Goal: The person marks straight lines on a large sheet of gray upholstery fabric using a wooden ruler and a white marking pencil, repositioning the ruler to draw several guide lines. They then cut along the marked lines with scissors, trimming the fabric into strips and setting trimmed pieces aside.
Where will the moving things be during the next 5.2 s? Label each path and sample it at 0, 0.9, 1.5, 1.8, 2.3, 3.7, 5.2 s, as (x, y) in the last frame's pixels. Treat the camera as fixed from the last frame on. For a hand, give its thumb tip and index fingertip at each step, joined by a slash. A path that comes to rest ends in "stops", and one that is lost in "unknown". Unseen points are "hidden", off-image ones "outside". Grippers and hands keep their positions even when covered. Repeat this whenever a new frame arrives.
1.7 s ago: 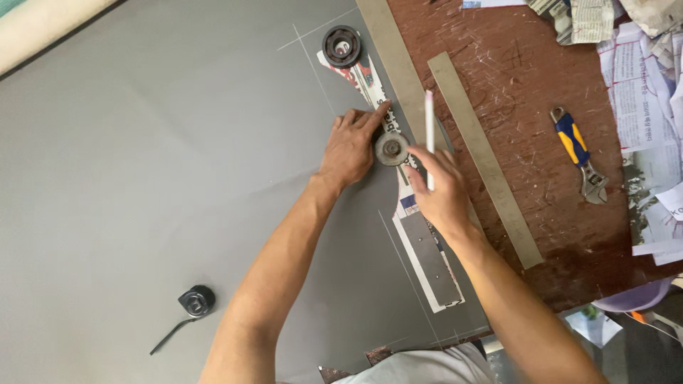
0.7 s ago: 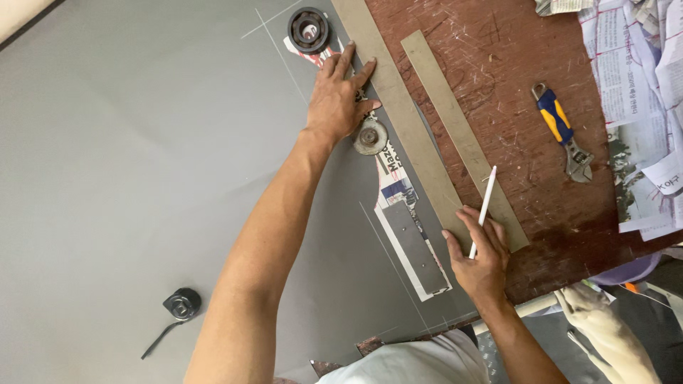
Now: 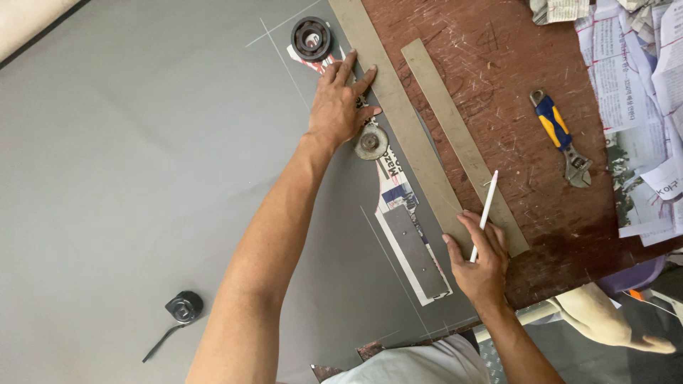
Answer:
long wooden ruler: (397, 109) (405, 111) (372, 42) (376, 60) (406, 132) (479, 70) (479, 70)
white marking pencil: (485, 215) (398, 147) (327, 8) (400, 100) (521, 255) (552, 160) (503, 170)
black tape measure: (185, 307) (185, 307) (185, 307) (185, 307) (185, 307) (187, 304) (219, 301)
left hand: (378, 116)/(375, 69) (386, 51)/(383, 19) (397, 43)/(380, 30) (380, 60)/(376, 32) (377, 68)/(376, 25) (210, 282)/(167, 285) (367, 329)/(342, 330)
right hand: (447, 239)/(461, 216) (400, 164)/(400, 139) (327, 44)/(326, 15) (378, 131)/(375, 94) (469, 284)/(485, 256) (565, 208)/(562, 183) (591, 130)/(609, 107)

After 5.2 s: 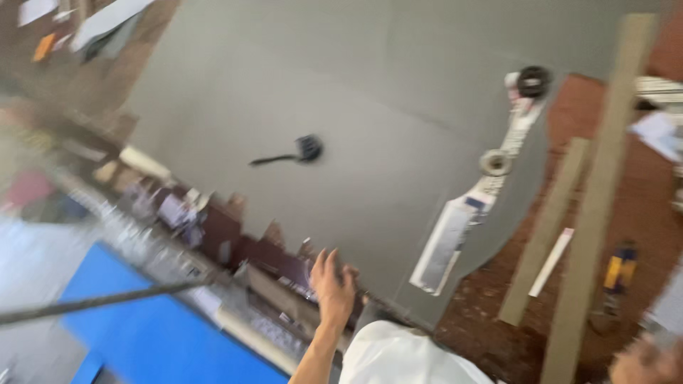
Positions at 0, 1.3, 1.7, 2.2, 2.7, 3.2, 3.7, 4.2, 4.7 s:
scissors with red and black handles: (649, 74) (649, 74) (676, 96) (648, 148) (588, 229) (500, 370) (484, 358) (478, 360) (478, 361)
small white and blue printed paper: (658, 133) (664, 126) (652, 213) stops
left hand: (345, 269)/(332, 250) (326, 272)/(321, 266) (336, 277)/(325, 265) (349, 297)/(331, 288) (419, 342)/(424, 341) (435, 342)/(443, 347) (433, 335)/(438, 340) (439, 336)/(444, 339) (439, 335)/(443, 339)
right hand: (631, 324)/(660, 323) (674, 110)/outside (682, 130)/outside (622, 166)/(649, 135) (603, 277)/(583, 252) outside outside outside outside

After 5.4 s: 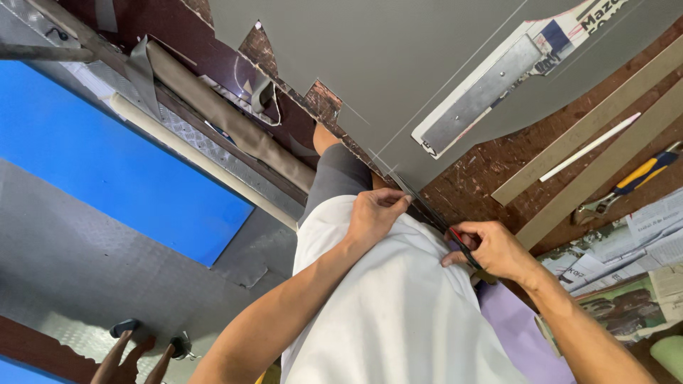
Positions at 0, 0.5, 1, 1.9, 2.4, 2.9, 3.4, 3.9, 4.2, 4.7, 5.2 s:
short wooden ruler: (597, 117) (597, 117) (597, 117) (597, 117) (597, 117) (548, 145) (476, 143) (485, 150) stops
white marking pencil: (590, 147) (590, 147) (590, 147) (590, 147) (571, 152) (507, 192) (406, 215) (403, 211) (396, 210) stops
scissors with red and black handles: (442, 224) (431, 215) (428, 212) (565, 227) stops
left hand: (407, 198)/(406, 197) (406, 201)/(405, 198) (403, 200)/(400, 198) (445, 209)/(447, 206) (398, 144)/(410, 142) (463, 62)/(480, 58) (523, 48)/(570, 41) (514, 55)/(553, 58) (509, 61)/(547, 63) (509, 59)/(541, 62) (506, 59)/(539, 61)
right hand: (443, 264)/(454, 248) (430, 252)/(442, 235) (428, 253)/(452, 234) (553, 169)/(582, 162) (533, 153)/(549, 155) (477, 179)/(481, 182) (385, 198)/(397, 198) (382, 195)/(414, 202) stops

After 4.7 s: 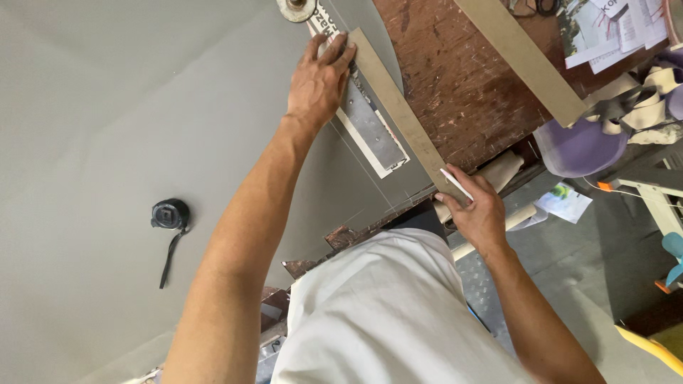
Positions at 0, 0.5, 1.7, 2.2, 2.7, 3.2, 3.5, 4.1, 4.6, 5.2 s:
short wooden ruler: (407, 121) (406, 119) (423, 142) (409, 114) (416, 49) stops
white marking pencil: (458, 186) (457, 186) (371, 99) (479, 202) (467, 145) (479, 46) stops
scissors with red and black handles: (546, 6) (546, 6) (546, 6) (546, 6) (546, 6) outside outside outside (509, 148) (467, 216)
left hand: (347, 69)/(356, 41) (347, 70)/(355, 41) (364, 52)/(363, 27) (362, 64)/(366, 28) (355, 155)/(345, 133) (375, 173)/(363, 155) (413, 198)/(408, 194) (410, 209)/(410, 200) (404, 213)/(408, 201) (403, 213)/(410, 191)
right hand: (438, 199)/(450, 164) (437, 199)/(451, 163) (376, 118)/(374, 95) (459, 219)/(476, 192) (455, 157)/(476, 129) outside outside (562, 9)/outside (518, 192)/(506, 176) (476, 267)/(475, 247)

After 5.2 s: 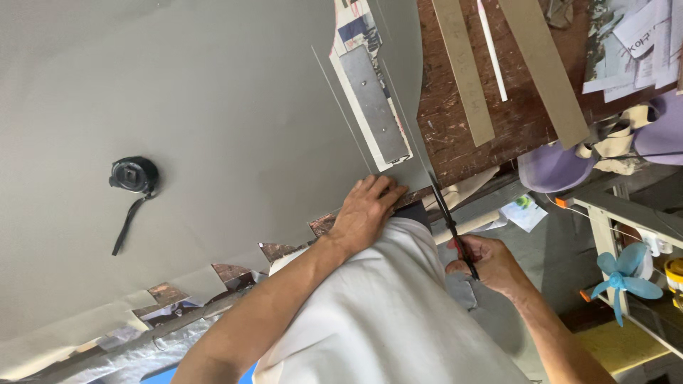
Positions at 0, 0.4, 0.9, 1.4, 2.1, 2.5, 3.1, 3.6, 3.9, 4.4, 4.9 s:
scissors with red and black handles: (448, 219) (449, 223) (449, 224) (446, 221) (439, 207) (437, 200) (433, 191) (429, 179) (422, 166) (415, 151) (409, 136)
right hand: (449, 269)/(450, 249) (448, 266)/(451, 246) (445, 267)/(451, 249) (442, 263)/(448, 248) (432, 250)/(440, 235) (428, 245)/(437, 231) (424, 235)/(433, 222) (421, 225)/(428, 211) (414, 213)/(423, 202) (411, 206)/(420, 196) (408, 198)/(416, 187)

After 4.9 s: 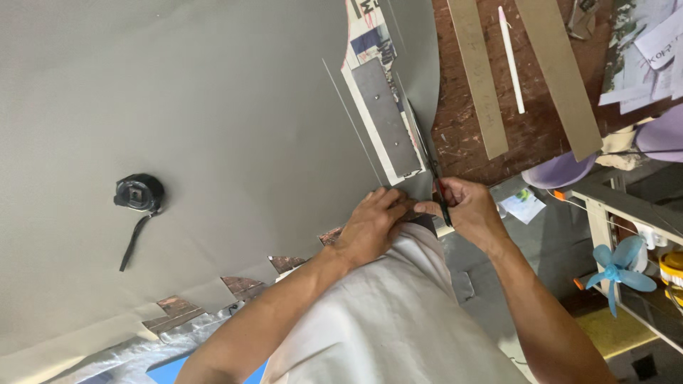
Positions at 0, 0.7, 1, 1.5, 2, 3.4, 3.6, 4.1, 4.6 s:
scissors with red and black handles: (432, 169) (428, 158) (422, 150) (419, 146) (410, 147) (371, 136) (369, 133) (367, 125) (389, 138)
left hand: (404, 229)/(414, 207) (375, 110)/(392, 51) (375, 109)/(392, 49) (374, 110)/(391, 49) (374, 111)/(391, 50) (370, 114)/(389, 46) (369, 112)/(388, 44) (367, 109)/(388, 44) (380, 112)/(388, 44)
right hand: (417, 208)/(425, 196) (416, 203)/(427, 196) (411, 195)/(418, 185) (404, 191)/(412, 185) (392, 186)/(399, 184) (349, 161)/(346, 170) (347, 153)/(344, 167) (350, 143)/(341, 154) (381, 161)/(369, 170)

